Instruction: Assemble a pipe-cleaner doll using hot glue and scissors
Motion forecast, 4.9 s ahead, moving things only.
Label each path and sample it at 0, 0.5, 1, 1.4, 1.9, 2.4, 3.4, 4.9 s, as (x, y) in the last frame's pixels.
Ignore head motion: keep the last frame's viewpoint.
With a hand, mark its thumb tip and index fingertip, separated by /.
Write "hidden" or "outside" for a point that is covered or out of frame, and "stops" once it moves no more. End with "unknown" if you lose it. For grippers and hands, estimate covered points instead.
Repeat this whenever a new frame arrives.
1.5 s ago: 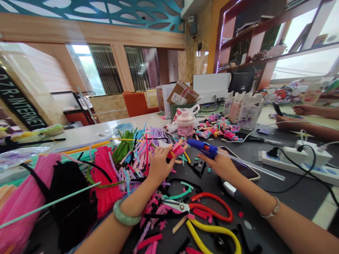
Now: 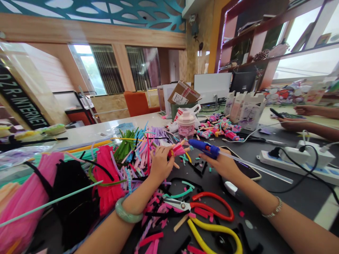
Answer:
blue hot glue gun: (206, 148) (208, 148) (208, 149) (207, 150) (207, 151) (207, 151) (207, 151) (214, 144)
left hand: (172, 156)/(174, 147) (171, 155)/(175, 148) (170, 156)/(173, 150) (171, 156)/(173, 149) (169, 156)/(171, 153) (169, 155)/(169, 153) (167, 156)/(168, 154) (169, 153)/(171, 149)

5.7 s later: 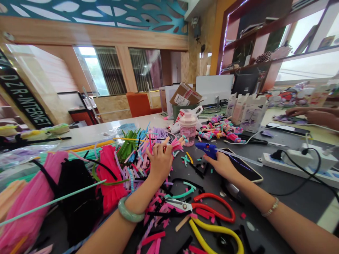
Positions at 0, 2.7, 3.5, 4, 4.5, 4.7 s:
pink pipe-cleaner doll: (175, 145) (170, 143) (164, 142) (162, 140) (142, 115) (133, 112)
left hand: (170, 153)/(171, 149) (168, 152)/(165, 148) (163, 150)/(161, 146) (161, 146)/(157, 143) (144, 127)/(132, 125) (135, 123)/(119, 121)

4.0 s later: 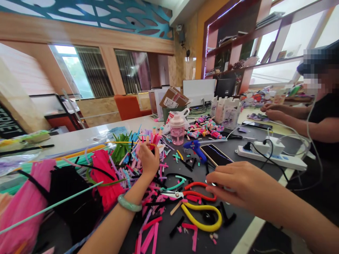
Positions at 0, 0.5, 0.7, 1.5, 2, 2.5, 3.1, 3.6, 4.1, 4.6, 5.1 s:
pink pipe-cleaner doll: (154, 140) (136, 119) (127, 117) (124, 117) (135, 124) (149, 134) (156, 139) (166, 144) (161, 146) (162, 147) (165, 149)
short light pink pipe-cleaner piece: hidden hidden hidden (157, 167) (159, 161) (198, 124) (183, 154) (184, 149) (181, 152) (179, 152) (179, 155)
left hand: (154, 146)/(150, 144) (138, 130)/(127, 128) (129, 127)/(115, 125) (126, 126)/(112, 124) (137, 132)/(126, 129) (149, 141)/(143, 138) (153, 146)/(153, 139) (160, 152)/(165, 141) (155, 154)/(157, 138) (157, 156)/(164, 141) (160, 156)/(168, 145)
right hand: (207, 184)/(210, 188) (154, 213)/(154, 217) (146, 213)/(148, 216) (152, 169)/(154, 165) (164, 167)/(158, 167) (198, 134)/(192, 132) (183, 155)/(183, 162) (184, 150)/(181, 153) (181, 152)/(179, 155) (181, 153)/(177, 155) (180, 156)/(177, 159)

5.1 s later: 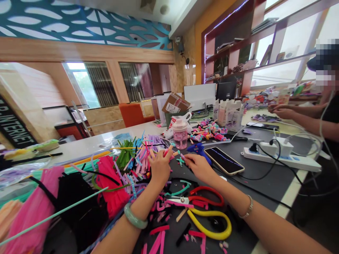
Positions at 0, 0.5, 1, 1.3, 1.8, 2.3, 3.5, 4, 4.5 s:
pink pipe-cleaner doll: (168, 153) (175, 157) (176, 156) (176, 157) (177, 156) (176, 156) (177, 157) (182, 159) (183, 160)
left hand: (164, 160)/(172, 149) (176, 158)/(174, 149) (177, 158)/(177, 151) (177, 157)/(176, 150) (178, 157)/(177, 152) (177, 157)/(177, 152) (179, 158)/(179, 155) (185, 162)/(185, 160) (187, 164)/(187, 162)
right hand: (184, 159)/(181, 163) (184, 159)/(183, 166) (183, 159)/(182, 166) (182, 159)/(182, 166) (182, 159)/(182, 166) (181, 159)/(183, 165) (182, 160)/(184, 158) (187, 155)/(184, 153) (186, 156)/(183, 154)

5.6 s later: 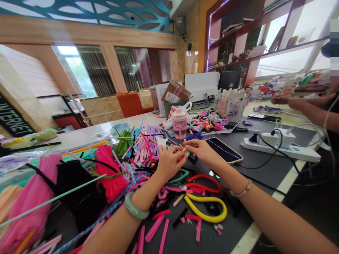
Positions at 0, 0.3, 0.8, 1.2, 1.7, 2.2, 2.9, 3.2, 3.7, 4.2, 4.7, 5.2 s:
right hand: (183, 148)/(182, 146) (184, 147)/(183, 146) (183, 149)/(183, 145) (183, 149)/(183, 145) (185, 146)/(182, 147) (183, 148)/(185, 150) (186, 150)/(191, 148) (188, 150)/(195, 148) (189, 152)/(192, 151) (188, 152)/(190, 151) (185, 152)/(192, 151) (185, 152)/(192, 151)

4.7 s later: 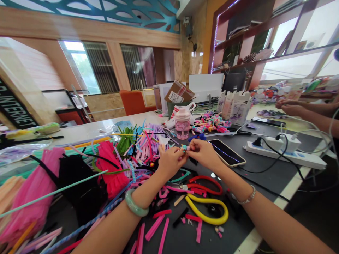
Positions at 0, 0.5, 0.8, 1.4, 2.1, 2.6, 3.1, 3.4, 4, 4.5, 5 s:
left hand: (187, 156)/(184, 157) (187, 157)/(184, 159) (187, 156)/(183, 159) (187, 155)/(184, 157) (185, 153)/(184, 154) (182, 150)/(182, 150) (182, 151)/(182, 150) (182, 152)/(182, 151) (183, 153)/(183, 154) stops
right hand: (188, 152)/(194, 152) (187, 152)/(195, 151) (186, 152)/(194, 151) (184, 151)/(186, 151) (186, 150)/(185, 151) (186, 150)/(184, 152) (186, 150)/(184, 151) (187, 153)/(185, 152) (190, 153)/(188, 157) stops

